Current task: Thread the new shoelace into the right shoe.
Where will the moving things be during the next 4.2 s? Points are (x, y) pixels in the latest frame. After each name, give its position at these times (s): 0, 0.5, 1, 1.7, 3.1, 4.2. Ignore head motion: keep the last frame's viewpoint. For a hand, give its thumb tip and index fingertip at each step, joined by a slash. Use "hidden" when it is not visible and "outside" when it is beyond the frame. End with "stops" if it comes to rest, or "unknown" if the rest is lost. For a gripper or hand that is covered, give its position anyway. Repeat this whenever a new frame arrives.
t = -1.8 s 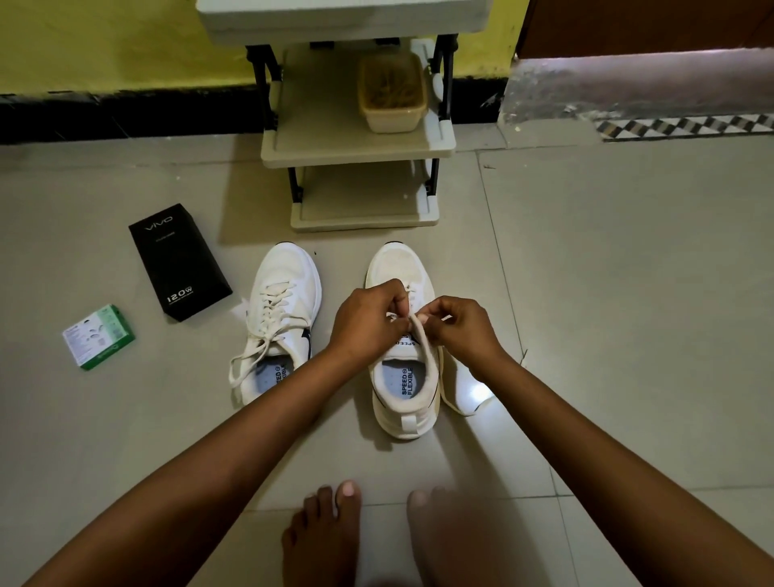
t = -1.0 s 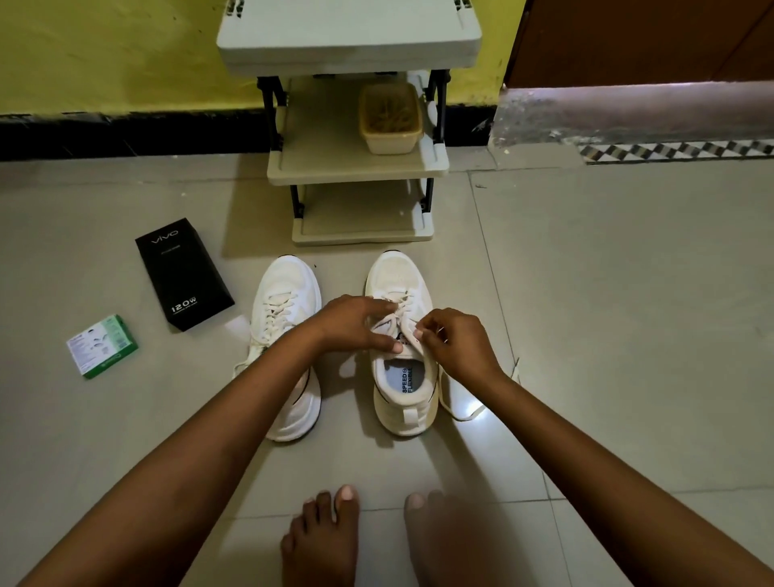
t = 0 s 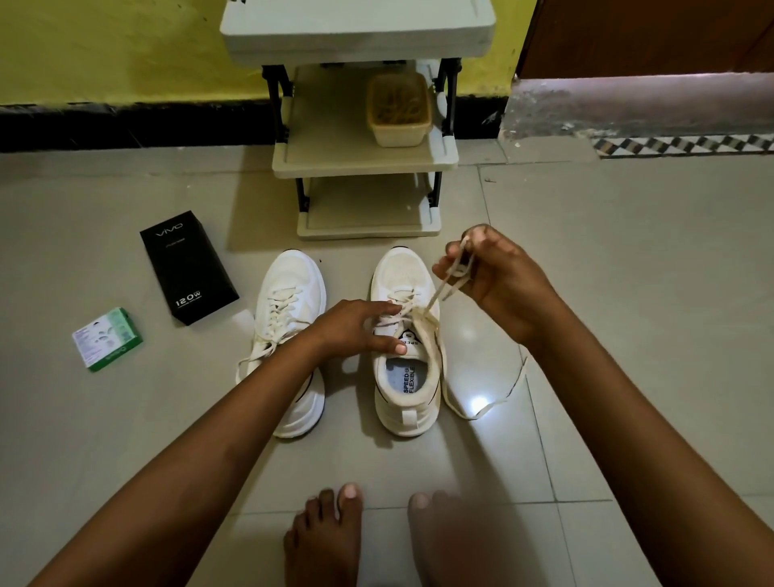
white shoelace: (443, 290) (433, 299) (446, 363) (437, 296) (403, 298) (407, 313)
left hand: (404, 347)/(400, 304) (403, 347)/(399, 302) (405, 346)/(401, 301) (403, 341)/(399, 303) (394, 288)/(399, 284) (381, 327)/(390, 318)
right hand: (465, 233)/(458, 248) (432, 277)/(437, 298) (443, 364)/(453, 370) (451, 246)/(438, 232) (405, 299)/(403, 292) (410, 327)/(416, 330)

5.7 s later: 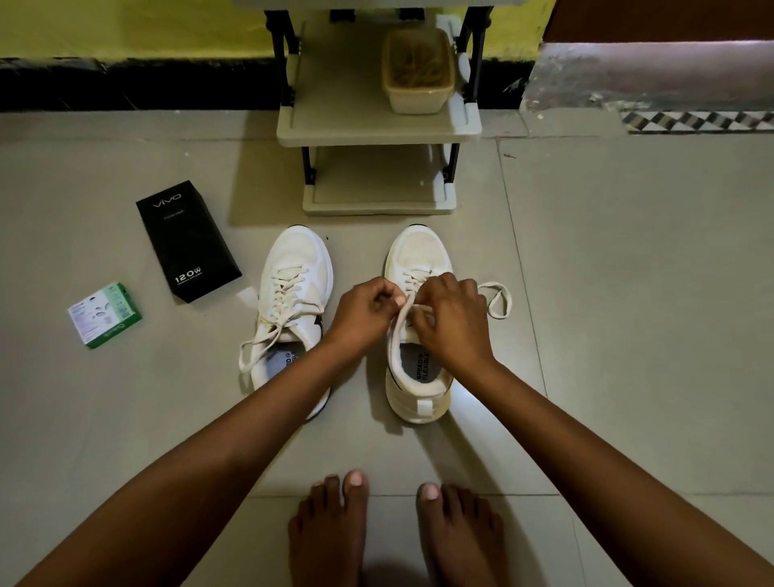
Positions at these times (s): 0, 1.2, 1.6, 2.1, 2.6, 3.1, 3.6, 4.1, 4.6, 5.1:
white shoelace: (414, 297) (418, 298) (419, 300) (397, 300) (406, 298) (439, 309) (440, 309) (438, 308) (472, 296) (454, 297)
left hand: (398, 297)/(403, 303) (408, 291)/(400, 288) (410, 300)/(402, 311) (343, 244)/(364, 251) (386, 276)/(398, 276) (429, 309)/(429, 312) (432, 307)/(433, 311) (434, 320)/(432, 305) (431, 335)/(433, 289) (434, 337)/(425, 295)
right hand: (415, 306)/(421, 293) (413, 320)/(420, 283) (413, 324)/(421, 285) (434, 315)/(448, 309) (455, 302)/(456, 307) (452, 322)/(449, 322) (440, 324)/(436, 313) (447, 309)/(440, 313) (529, 220)/(524, 221) (453, 280)/(451, 291)

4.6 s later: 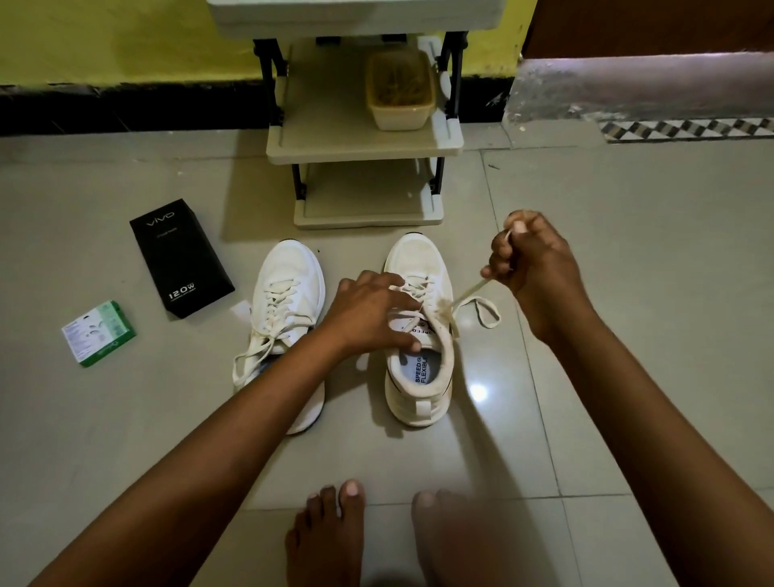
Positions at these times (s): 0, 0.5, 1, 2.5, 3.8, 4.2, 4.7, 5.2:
white shoelace: (457, 303) (440, 305) (428, 309) (458, 328) (414, 310) stops
left hand: (420, 342)/(422, 298) (424, 344)/(415, 303) (419, 341)/(410, 298) (420, 338)/(409, 296) (395, 320)/(404, 316) (395, 322)/(406, 314) (394, 319)/(405, 312) (391, 311)/(408, 306)
right hand: (509, 228)/(503, 229) (439, 287)/(437, 299) (426, 318)/(442, 312) (489, 285)/(494, 288) (423, 310)/(428, 311) (421, 317)/(429, 326) (415, 320)/(425, 328) (413, 314)/(418, 311)

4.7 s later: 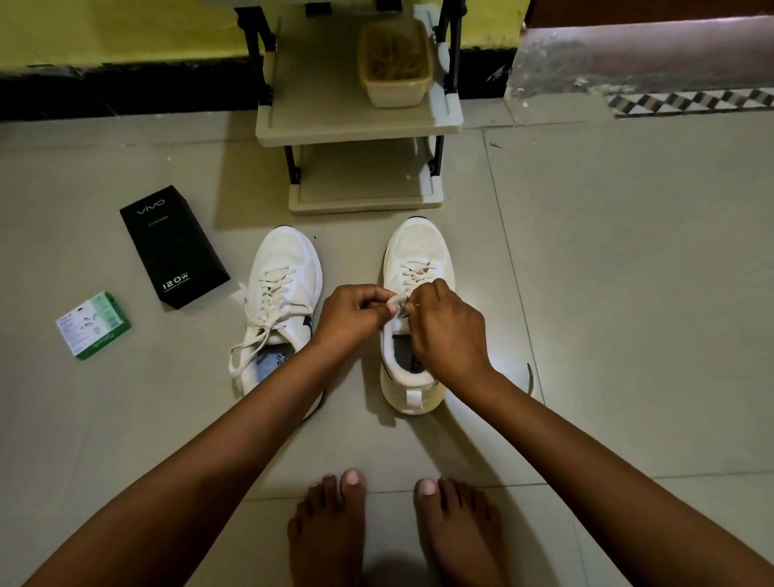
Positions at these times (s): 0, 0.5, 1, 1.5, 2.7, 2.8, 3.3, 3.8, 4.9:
white shoelace: (410, 294) (411, 295) (402, 293) (409, 288) (417, 297) (417, 296) (418, 297) (420, 298) (432, 306)
left hand: (393, 307)/(405, 300) (390, 299)/(408, 294) (349, 205)/(366, 216) (391, 251)/(392, 273) (408, 307)/(405, 288) (412, 312)/(405, 292) (397, 295)/(391, 285) (397, 292)/(412, 288) (426, 309)/(417, 308)
right hand: (415, 307)/(425, 316) (412, 302)/(418, 299) (406, 317)/(425, 292) (411, 319)/(422, 294) (423, 316)/(436, 313) (432, 314)/(444, 317) (442, 298)/(454, 290) (433, 325)/(438, 320) (430, 327)/(428, 316)

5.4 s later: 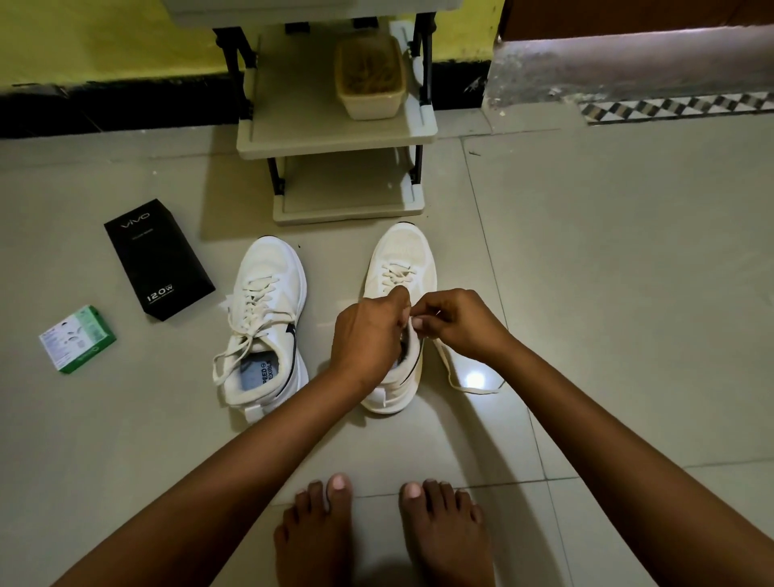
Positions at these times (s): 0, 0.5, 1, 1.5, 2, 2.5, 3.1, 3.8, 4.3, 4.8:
white shoelace: (410, 303) (421, 298) (417, 310) (424, 309) (414, 316) (423, 324) (422, 310) (414, 306) (412, 275) (409, 291)
left hand: (394, 315)/(399, 312) (391, 344)/(406, 289) (391, 341)/(403, 289) (391, 341)/(401, 291) (390, 331)/(400, 293) (389, 338)/(396, 292) (385, 324)/(387, 295) (380, 311)/(384, 302) (422, 293)/(433, 309) (352, 287)/(362, 282)
right hand: (416, 321)/(411, 328) (437, 284)/(434, 292) (416, 323)/(428, 332) (426, 281)/(437, 290) (412, 321)/(415, 318) (425, 319)/(452, 350) (422, 263)/(426, 274) (411, 268)/(412, 292) (424, 224)/(406, 221) (470, 274)/(470, 283)

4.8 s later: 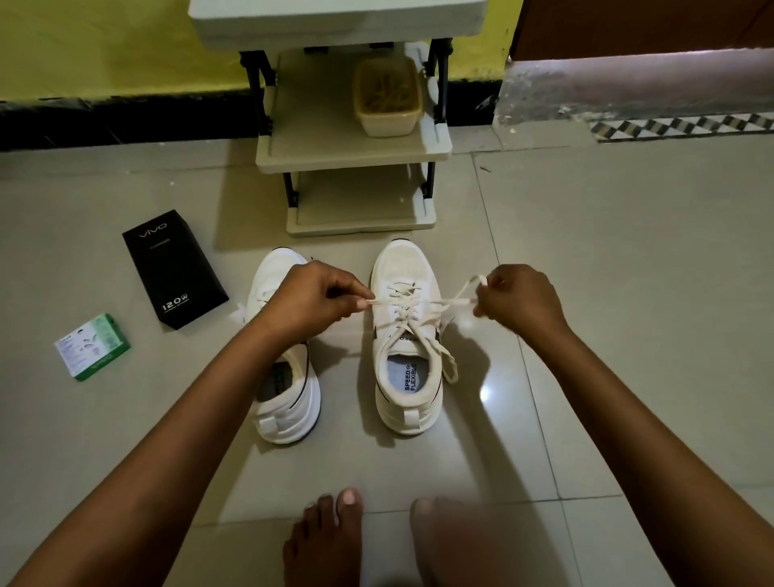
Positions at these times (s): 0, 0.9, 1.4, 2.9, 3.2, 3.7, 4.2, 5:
white sneaker: (406, 336) (405, 336) (404, 336) (406, 334) (404, 334) (405, 334) (396, 334) (396, 350)
white shoelace: (423, 305) (404, 323) (402, 325) (405, 319) (377, 304) (402, 313) (393, 317) (402, 319)
left hand: (368, 301)/(378, 296) (395, 343)/(385, 329) (384, 340)/(383, 333) (390, 309)/(381, 333) (340, 254)/(345, 270) (389, 317)/(376, 330) (392, 336)/(376, 319) (322, 287)/(360, 273)
right hand: (485, 290)/(484, 298) (405, 343)/(405, 353) (398, 341)/(398, 351) (415, 341)/(414, 314) (409, 338)/(413, 311) (412, 340)/(431, 323) (405, 341)/(421, 345) (463, 241)/(447, 270)

